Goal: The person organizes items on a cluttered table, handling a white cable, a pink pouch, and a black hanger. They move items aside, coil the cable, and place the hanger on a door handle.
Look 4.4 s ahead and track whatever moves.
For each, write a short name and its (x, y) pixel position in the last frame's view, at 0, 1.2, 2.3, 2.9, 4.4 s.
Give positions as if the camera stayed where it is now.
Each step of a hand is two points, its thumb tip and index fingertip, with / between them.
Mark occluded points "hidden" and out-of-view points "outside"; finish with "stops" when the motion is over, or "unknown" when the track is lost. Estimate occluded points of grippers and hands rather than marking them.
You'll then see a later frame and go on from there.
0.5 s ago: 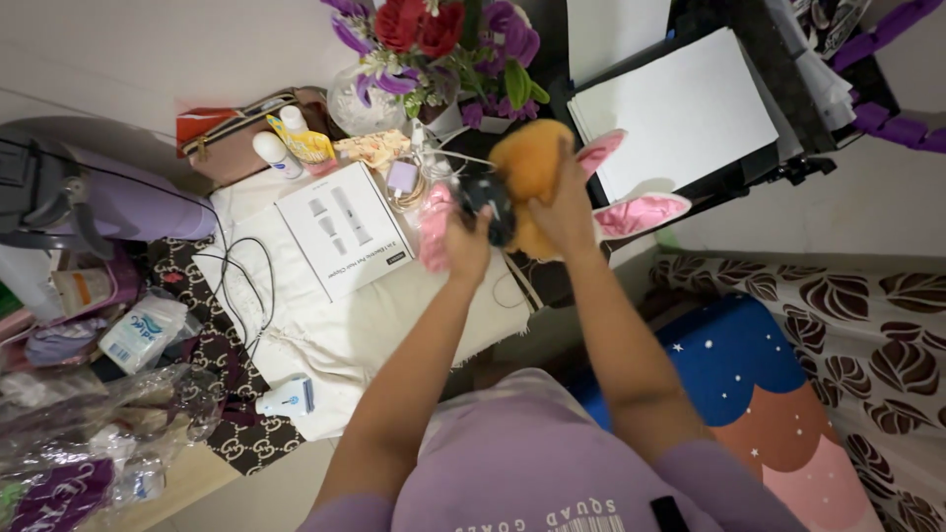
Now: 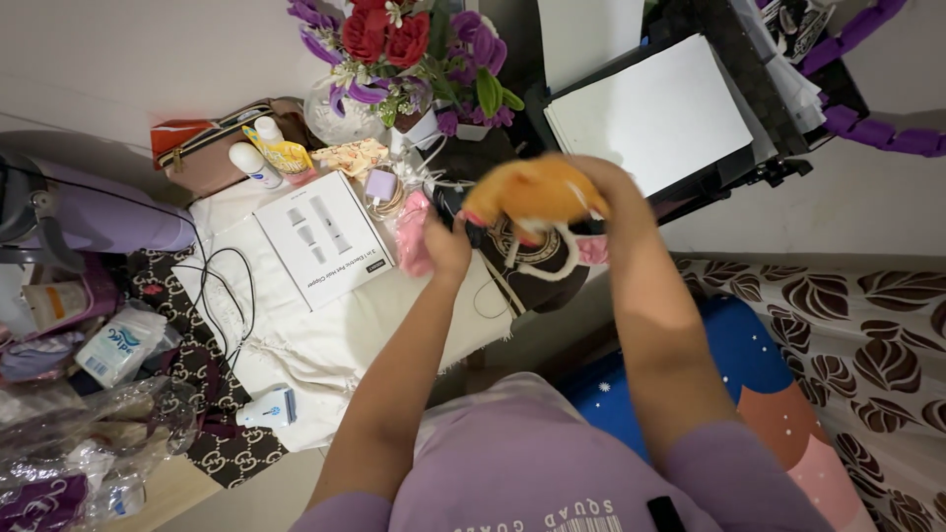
orange teddy bear: (532, 192) (481, 160) stops
left hand: (461, 209)/(430, 201) (467, 225)/(450, 205) (333, 407)/(328, 376) (248, 446)/(220, 434) (249, 421)/(231, 404)
right hand: (531, 212)/(519, 176) (483, 198)/(502, 153) (383, 395)/(367, 387) (291, 395)/(283, 379) (262, 273)/(251, 271)

